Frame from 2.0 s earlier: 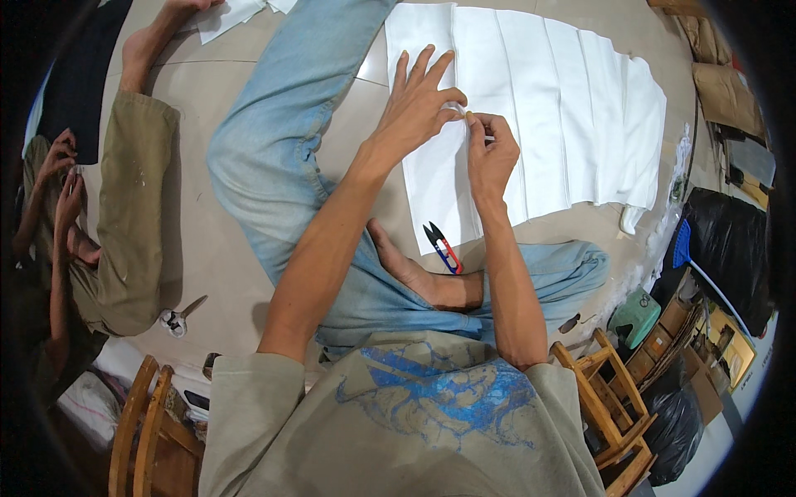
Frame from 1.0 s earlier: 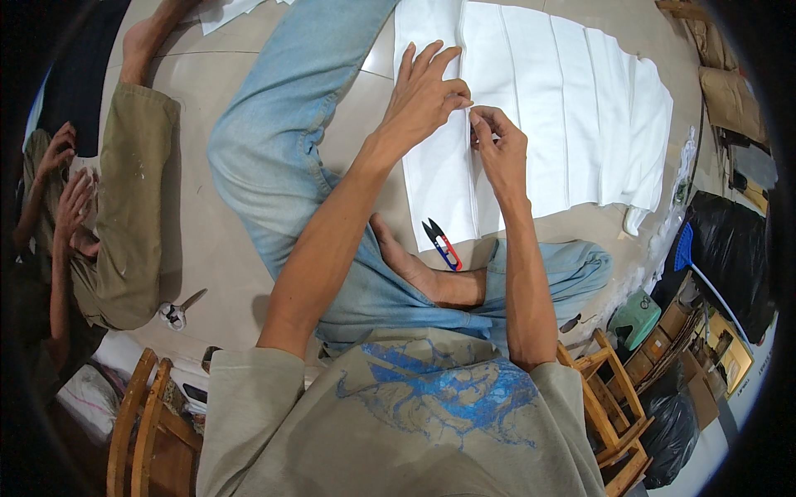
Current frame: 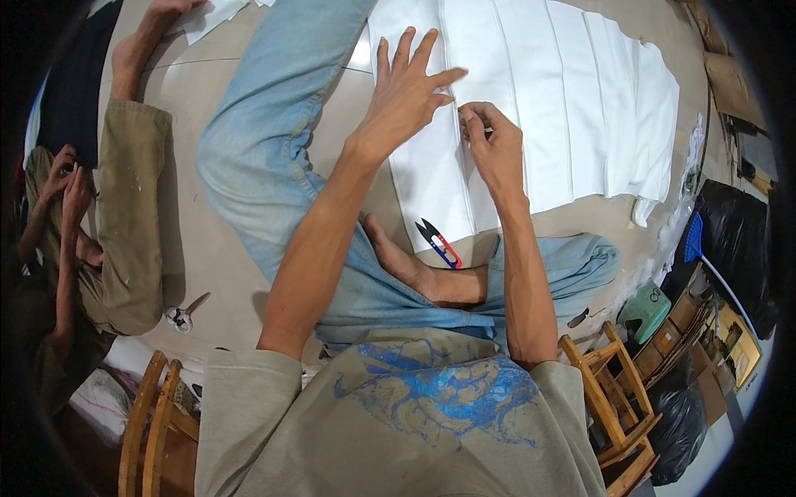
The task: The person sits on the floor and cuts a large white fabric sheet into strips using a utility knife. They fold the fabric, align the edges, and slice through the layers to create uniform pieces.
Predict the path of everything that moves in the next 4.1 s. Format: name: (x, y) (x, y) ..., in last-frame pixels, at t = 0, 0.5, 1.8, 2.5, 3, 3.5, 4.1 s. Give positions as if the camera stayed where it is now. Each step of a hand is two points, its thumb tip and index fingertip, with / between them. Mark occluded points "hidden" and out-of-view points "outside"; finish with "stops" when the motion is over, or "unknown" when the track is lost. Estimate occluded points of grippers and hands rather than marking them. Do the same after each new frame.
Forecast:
left hand: (447, 96)/(462, 73) (436, 94)/(452, 66) (446, 108)/(460, 88) (452, 99)/(455, 95) (457, 98)/(456, 95) (462, 97)/(467, 80) (457, 91)/(467, 74)

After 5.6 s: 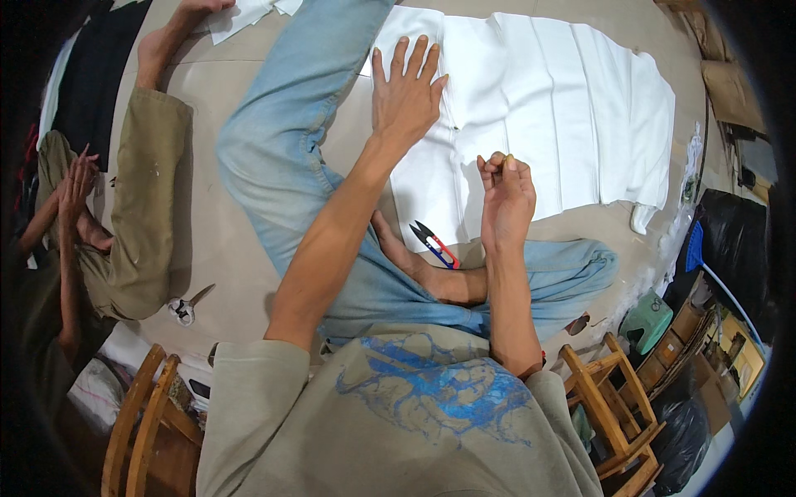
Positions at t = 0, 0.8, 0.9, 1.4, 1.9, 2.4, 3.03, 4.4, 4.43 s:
sewing needle with white thread: (505, 155) (561, 149) (563, 145) (564, 135) (563, 134) (564, 133) (533, 175) (496, 214) (498, 207)
left hand: (443, 79)/(437, 47) (450, 123)/(466, 117) (450, 124)/(464, 120) (453, 122)/(460, 119) (455, 120)/(460, 116) (453, 119)/(459, 117) (454, 110)/(459, 107) (445, 80)/(448, 51) (444, 80)/(447, 50)
right hand: (512, 160)/(505, 162) (568, 157)/(556, 154) (570, 150)/(558, 148) (572, 139)/(561, 139) (572, 138)/(560, 139) (572, 136)/(561, 137) (536, 174)/(547, 167) (505, 207)/(494, 209) (508, 200)/(495, 202)

